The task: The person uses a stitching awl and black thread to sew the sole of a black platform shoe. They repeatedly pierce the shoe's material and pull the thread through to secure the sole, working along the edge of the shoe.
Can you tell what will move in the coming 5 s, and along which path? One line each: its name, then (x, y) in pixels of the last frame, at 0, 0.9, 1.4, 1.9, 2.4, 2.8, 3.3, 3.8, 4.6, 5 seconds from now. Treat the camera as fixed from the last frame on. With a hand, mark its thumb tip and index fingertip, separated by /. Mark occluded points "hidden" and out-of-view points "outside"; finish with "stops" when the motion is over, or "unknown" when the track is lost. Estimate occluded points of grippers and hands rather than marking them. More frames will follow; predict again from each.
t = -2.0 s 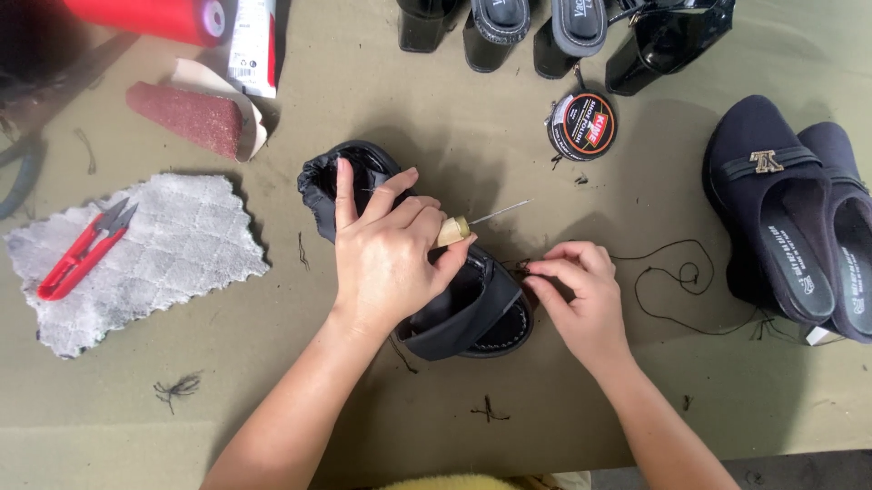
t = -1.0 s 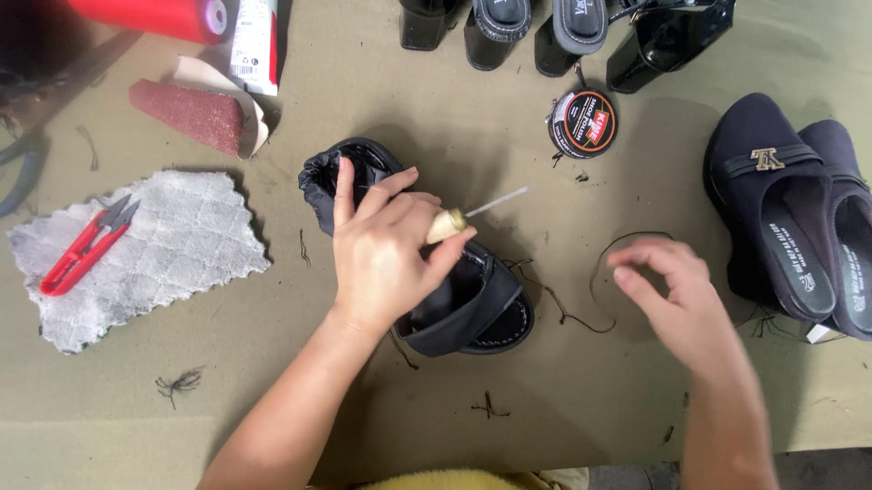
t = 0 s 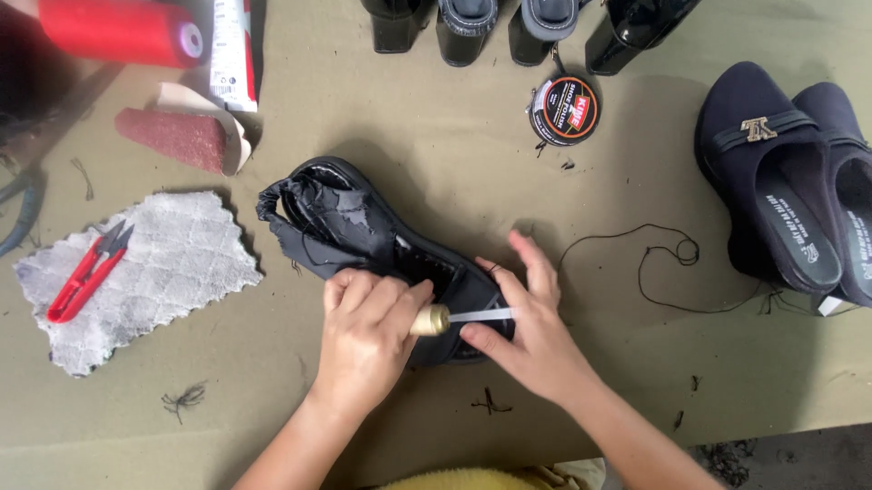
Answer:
black platform sandal: (395, 259) (371, 213) (392, 202) (391, 202) (391, 207) (391, 207) (385, 239) (371, 253) (374, 245) (371, 266)
wooden-handled stitching awl: (443, 318) (423, 292) (411, 266) (446, 272) (444, 312) (452, 382) (419, 352) (435, 343) (439, 341) (440, 352)
left hand: (425, 296)/(426, 288) (409, 280)/(411, 250) (422, 263)/(414, 249) (443, 263)/(431, 248) (417, 319)/(420, 306) (430, 365)/(433, 350) (394, 356)/(413, 350) (400, 343)/(401, 339) (398, 347)/(410, 332) (403, 358)/(400, 345)
right hand: (464, 328)/(475, 269) (471, 271)/(488, 201) (491, 266)/(539, 179) (492, 266)/(559, 172) (492, 264)/(551, 175) (494, 267)/(548, 186) (478, 290)/(520, 203) (479, 286)/(472, 235) (484, 285)/(492, 238) (477, 301)/(482, 248)

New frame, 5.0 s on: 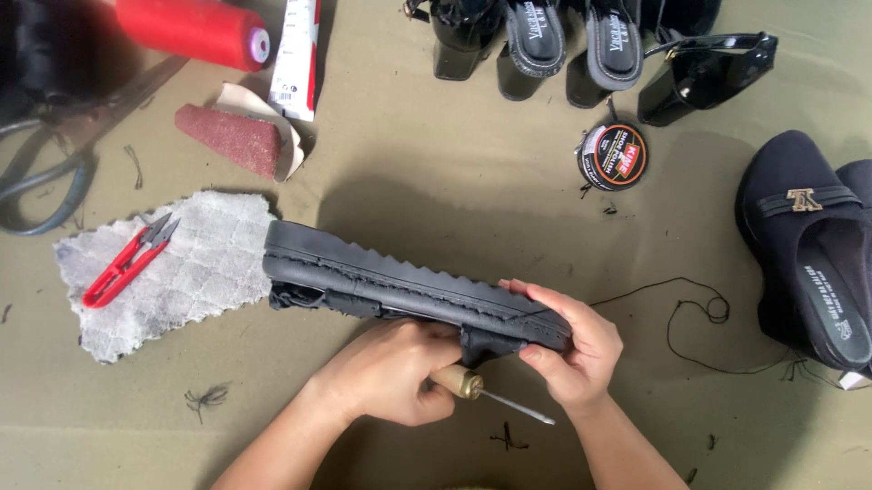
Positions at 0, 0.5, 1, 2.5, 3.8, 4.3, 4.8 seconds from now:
wooden-handled stitching awl: (471, 387) (475, 387) (468, 376) (469, 372) (459, 363) (464, 366) (465, 368)
long black thread: (710, 294) (710, 294) (710, 294) (727, 306) (720, 324) stops
left hand: (433, 387)/(431, 374) (454, 380)/(462, 349) (452, 368)/(469, 350) (450, 366)/(441, 366) (434, 363)/(434, 353) (438, 371)/(463, 354) (437, 375)/(466, 354)
right hand: (522, 345)/(529, 290) (523, 347)/(532, 292) (516, 346)/(521, 295) (564, 338)/(575, 339) (744, 369)/(757, 336) unknown

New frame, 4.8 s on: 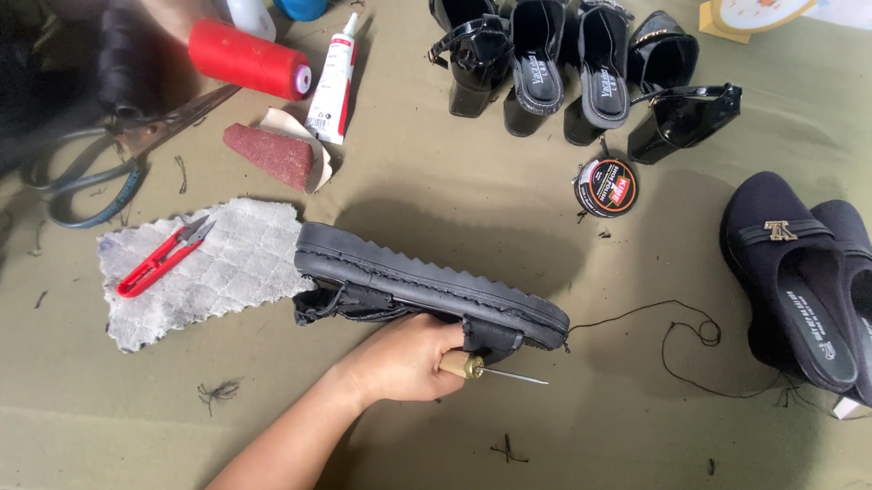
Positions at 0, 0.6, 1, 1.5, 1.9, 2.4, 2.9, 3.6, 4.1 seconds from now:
black platform sandal: (426, 290) (430, 292) (428, 288) (431, 282) (428, 266) (451, 242) (434, 276) (460, 291) (444, 286)
wooden-handled stitching awl: (473, 367) (465, 364) (466, 357) (466, 368) (455, 365) (539, 414) (429, 251) (492, 206) (471, 207)
left hand: (445, 373)/(474, 355) (433, 374)/(462, 363) (435, 371)/(465, 361) (465, 389)/(484, 372) (472, 377)/(488, 356) (504, 383)/(537, 347) (421, 253)/(426, 245) (474, 216)/(465, 221) (478, 233)/(476, 211)
right hand: outside/(778, 422) (524, 349)/(525, 270) (525, 334)/(539, 308) (533, 308)/(544, 271) (542, 305)/(551, 267) (564, 291)/(566, 264) (524, 316)/(531, 285) (535, 294)/(538, 302) (521, 278)/(509, 296)

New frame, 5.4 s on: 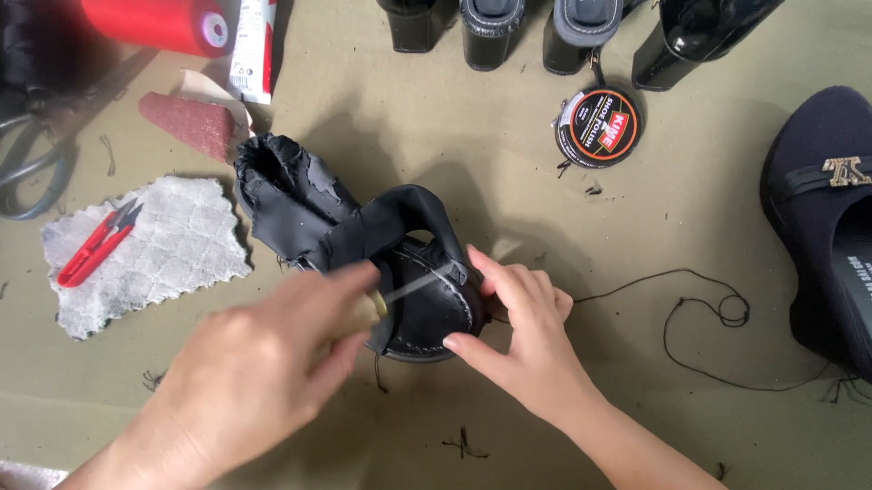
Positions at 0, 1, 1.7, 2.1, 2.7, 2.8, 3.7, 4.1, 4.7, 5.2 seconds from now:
black platform sandal: (361, 245) (361, 252) (370, 235) (367, 225) (366, 222) (366, 223) (366, 219) (383, 215) (383, 217) (377, 234)
wooden-handled stitching awl: (373, 305) (379, 312) (365, 336) (361, 329) (366, 330) (367, 329) (375, 329) (393, 319) (402, 316) (369, 337)
left hand: (357, 339)/(369, 272) (349, 336)/(354, 310) (308, 334)/(342, 328) (338, 340)/(347, 324) (345, 338)/(352, 325) (340, 329)/(354, 322) (352, 339)/(366, 326) (369, 325)/(382, 313) (386, 335)/(390, 315) (374, 368)/(361, 362)
right hand: (451, 341)/(468, 257) (453, 338)/(474, 266) (423, 368)/(416, 337) (432, 351)/(421, 336) (431, 352)/(422, 337) (430, 355)/(421, 337) (433, 343)/(419, 332) (432, 353)/(424, 330) (438, 357)/(433, 330) (408, 396)/(468, 287)

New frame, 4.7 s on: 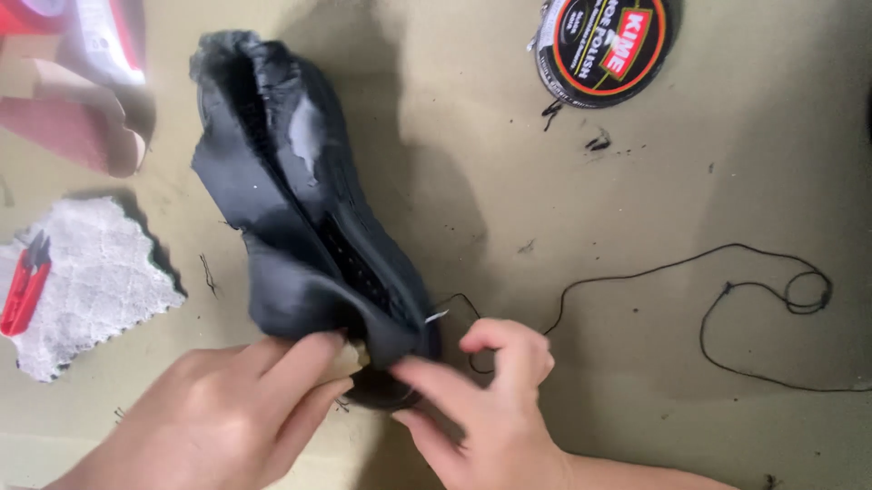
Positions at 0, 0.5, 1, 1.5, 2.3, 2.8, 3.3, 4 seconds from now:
black platform sandal: (313, 229) (302, 259) (264, 293) (293, 275) (292, 274) (233, 317) (257, 302) (244, 321)
wooden-handled stitching awl: (354, 357) (325, 377) (296, 435) (327, 406) (328, 401) (315, 441) (323, 431) (324, 416)
long black thread: (797, 264) (797, 264) (797, 264) (797, 264) (797, 264) (797, 264) (797, 264) (639, 253)
left hand: (335, 385)/(338, 358) (331, 419)/(321, 404) (283, 463)/(324, 407) (316, 437)/(321, 396) (322, 394)/(300, 395) (314, 466)/(324, 424) (335, 428)/(319, 404) (302, 451)/(317, 398)
right hand: (409, 395)/(396, 369) (354, 485)/(421, 330) (365, 440)/(407, 350) (387, 423)/(425, 339) (363, 456)/(429, 341) (350, 475)/(365, 361) (359, 449)/(383, 356) (540, 233)/(562, 264)

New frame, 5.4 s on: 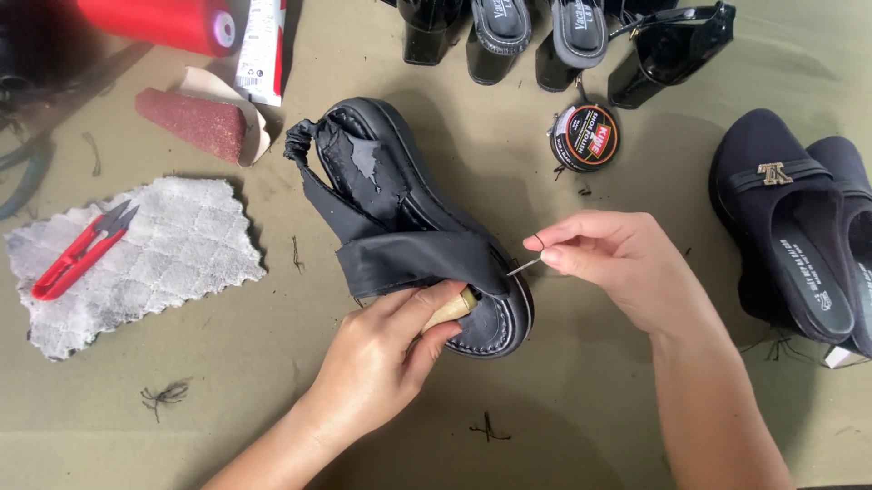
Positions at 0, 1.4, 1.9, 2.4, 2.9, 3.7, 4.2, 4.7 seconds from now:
black platform sandal: (411, 234) (390, 210) (378, 209) (378, 207) (364, 227) (411, 203) (425, 188) (439, 210)
wooden-handled stitching awl: (463, 301) (440, 278) (428, 284) (417, 296) (399, 333) (421, 311) (430, 230) (445, 97)
long black thread: (541, 245) (662, 278) (661, 279) (658, 277) (629, 276) (670, 330) (722, 338) (703, 324)
left hand: (450, 325)/(458, 287) (433, 310)/(420, 262) (421, 322)/(411, 269) (410, 339)/(400, 279) (389, 369)/(398, 312) (410, 338)/(412, 285) (420, 250)/(408, 225) (457, 138)/(437, 110)
right hand: (548, 254)/(532, 244) (472, 275)/(511, 241) (475, 260)/(500, 237) (477, 260)/(500, 237) (455, 295)/(486, 268) (501, 259)/(503, 241) (502, 242)/(504, 186) (528, 218)/(515, 224)

